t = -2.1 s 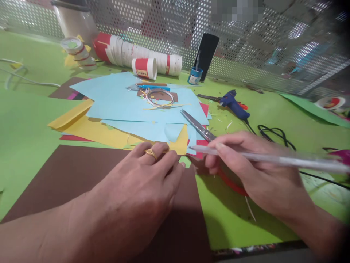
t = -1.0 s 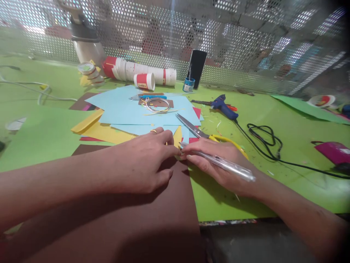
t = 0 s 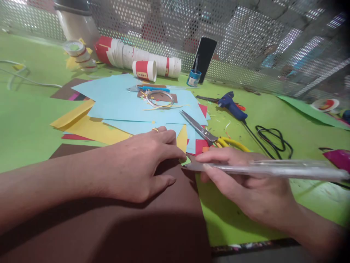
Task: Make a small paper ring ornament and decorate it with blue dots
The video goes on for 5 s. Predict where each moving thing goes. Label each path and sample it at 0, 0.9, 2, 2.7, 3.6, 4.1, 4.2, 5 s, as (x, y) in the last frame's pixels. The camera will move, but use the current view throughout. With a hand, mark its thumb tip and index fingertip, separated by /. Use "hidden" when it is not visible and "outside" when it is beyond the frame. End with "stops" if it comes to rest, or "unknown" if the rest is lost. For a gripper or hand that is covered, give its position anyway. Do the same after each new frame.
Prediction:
clear silver pen: (265, 169) (247, 167) (250, 171) (254, 168) (255, 168) (256, 169) (255, 169) (251, 168)
right hand: (205, 168)/(196, 163) (199, 165)/(194, 163) (200, 167)/(196, 167) (202, 165)/(197, 166) (203, 164)/(198, 168) (204, 167)/(198, 168) (205, 166)/(199, 170) (201, 166)/(196, 166)

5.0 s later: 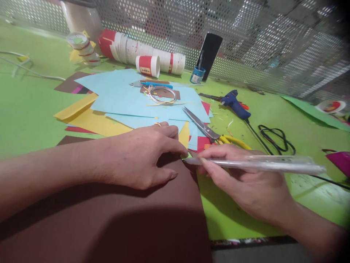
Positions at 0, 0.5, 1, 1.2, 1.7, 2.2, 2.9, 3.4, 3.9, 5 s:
clear silver pen: (254, 164) (255, 162) (256, 162) (267, 161) (261, 161) (259, 161) (263, 161) (265, 161) (268, 160) (263, 155)
right hand: (203, 162)/(198, 162) (204, 158)/(199, 162) (205, 160)/(200, 162) (211, 158)/(205, 164) (208, 160)/(202, 163) (208, 161)/(202, 164) (210, 161)/(205, 166) (212, 160)/(207, 166) (212, 158)/(208, 166) (212, 156)/(209, 162)

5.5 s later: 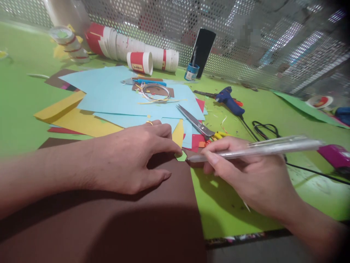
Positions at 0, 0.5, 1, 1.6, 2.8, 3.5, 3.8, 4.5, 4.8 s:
clear silver pen: (256, 151) (256, 150) (256, 148) (255, 147) (257, 152) (257, 153) (258, 150) (266, 156) (227, 169)
left hand: (165, 169)/(179, 162) (166, 169)/(181, 161) (166, 168)/(181, 160) (165, 169)/(181, 160) (166, 169)/(181, 161) (164, 169)/(180, 163) (166, 169)/(180, 161) (165, 170)/(172, 155) (164, 166)/(168, 149)
right hand: (208, 153)/(203, 159) (207, 152)/(204, 161) (207, 150)/(205, 161) (206, 150)/(205, 161) (207, 153)/(205, 162) (206, 156)/(202, 162) (208, 152)/(204, 160) (211, 142)/(201, 140) (194, 161)/(192, 149)

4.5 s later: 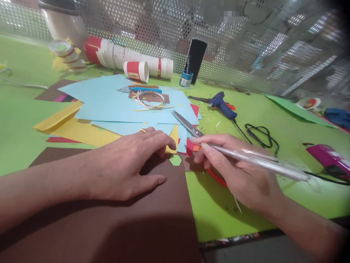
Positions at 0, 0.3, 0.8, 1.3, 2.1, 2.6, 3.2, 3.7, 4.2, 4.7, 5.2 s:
clear silver pen: (252, 159) (217, 171) (189, 164) (208, 157) (202, 129) (182, 152) (189, 136) (182, 135) stops
small green paper hexagon: (176, 160) (176, 160) (174, 158) (171, 150) (165, 130) (152, 125) (154, 146) (151, 156) (147, 171) (148, 174) (143, 138)
left hand: (160, 175)/(168, 160) (160, 171)/(163, 155) (158, 170)/(162, 154) (156, 173)/(163, 156) (158, 118)/(162, 145) (161, 125)/(159, 148) (160, 144)/(152, 154) (159, 158)/(157, 165) (155, 173)/(148, 185) (152, 178)/(148, 190) (148, 142)/(147, 150)
right hand: (203, 147)/(194, 145) (188, 166)/(186, 154) (179, 160)/(172, 160) (189, 154)/(183, 150) (171, 128)/(171, 121) (162, 142)/(151, 133) (196, 125)/(182, 120) (192, 128)/(174, 120) (184, 133)/(176, 132) (189, 125)/(181, 128) (178, 141)/(170, 143)

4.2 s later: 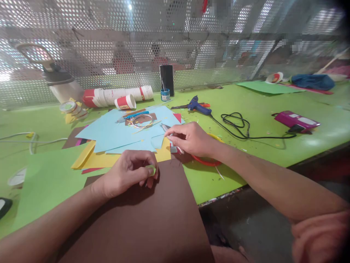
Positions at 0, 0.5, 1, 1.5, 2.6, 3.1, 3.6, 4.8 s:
small green paper hexagon: (151, 170) (153, 172) (143, 151) hidden hidden (132, 204) (144, 185) (144, 185)
large brown paper sheet: (141, 214) (141, 214) (141, 214) (139, 219) (200, 110) (169, 118) (172, 123) (167, 144)
light green paper sheet: (49, 181) (49, 181) (49, 181) (49, 181) (49, 181) (49, 181) (49, 181) (58, 170)
left hand: (157, 170)/(154, 179) (156, 175)/(156, 182) (147, 152)/(148, 157) (145, 137)/(148, 133) (66, 230)/(73, 217) (132, 200)/(141, 197) (126, 180)/(136, 169) (125, 169)/(131, 169)
right hand: (170, 139)/(166, 140) (172, 132)/(169, 136) (166, 145)/(162, 148) (189, 239)/(198, 253) (240, 112)/(235, 108) (192, 117)/(191, 113) (197, 121)/(194, 119) (188, 151)/(196, 176)

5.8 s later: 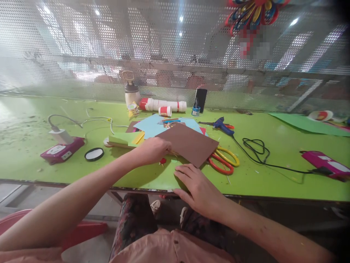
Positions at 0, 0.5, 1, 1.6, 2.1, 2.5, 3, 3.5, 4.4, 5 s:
large brown paper sheet: (187, 143) (187, 143) (187, 143) (187, 143) (185, 147) (184, 146) (189, 141) (181, 148) (175, 135) (174, 133)
light green paper sheet: (125, 141) (126, 141) (123, 148) stops
left hand: (165, 150)/(165, 154) (161, 156)/(163, 160) (163, 162)/(165, 164) (164, 163)/(166, 164) (165, 160)/(167, 164) (168, 153)/(167, 156) (167, 128)/(165, 132) (174, 133)/(173, 133) (173, 135)/(173, 136) (164, 127)/(164, 128)
right hand: (175, 188)/(173, 175) (171, 190)/(171, 172) (204, 177)/(198, 173) (199, 159)/(197, 160) (196, 135)/(196, 131) (196, 131)/(196, 128) (204, 125)/(200, 124) (200, 129)/(197, 128) (203, 124)/(196, 131) (196, 135)/(192, 136)

